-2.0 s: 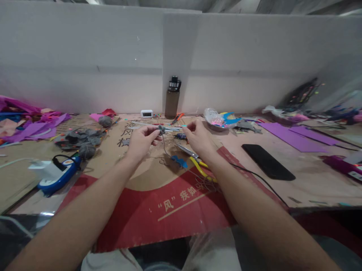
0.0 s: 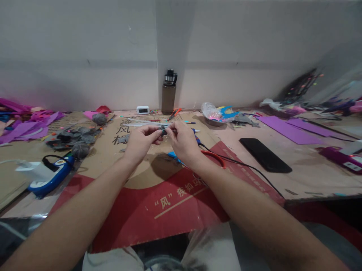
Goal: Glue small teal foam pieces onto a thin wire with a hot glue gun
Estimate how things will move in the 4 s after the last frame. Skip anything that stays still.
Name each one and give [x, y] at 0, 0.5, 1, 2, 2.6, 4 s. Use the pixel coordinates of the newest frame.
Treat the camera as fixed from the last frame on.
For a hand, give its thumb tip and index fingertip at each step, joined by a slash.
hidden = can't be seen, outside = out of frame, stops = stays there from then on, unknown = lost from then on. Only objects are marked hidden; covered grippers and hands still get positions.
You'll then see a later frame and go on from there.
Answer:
left hand: [164, 131]/[164, 130] [166, 132]/[163, 132] [166, 133]/[166, 134] [163, 133]/[160, 137] [152, 129]/[153, 132] [162, 132]/[160, 135]

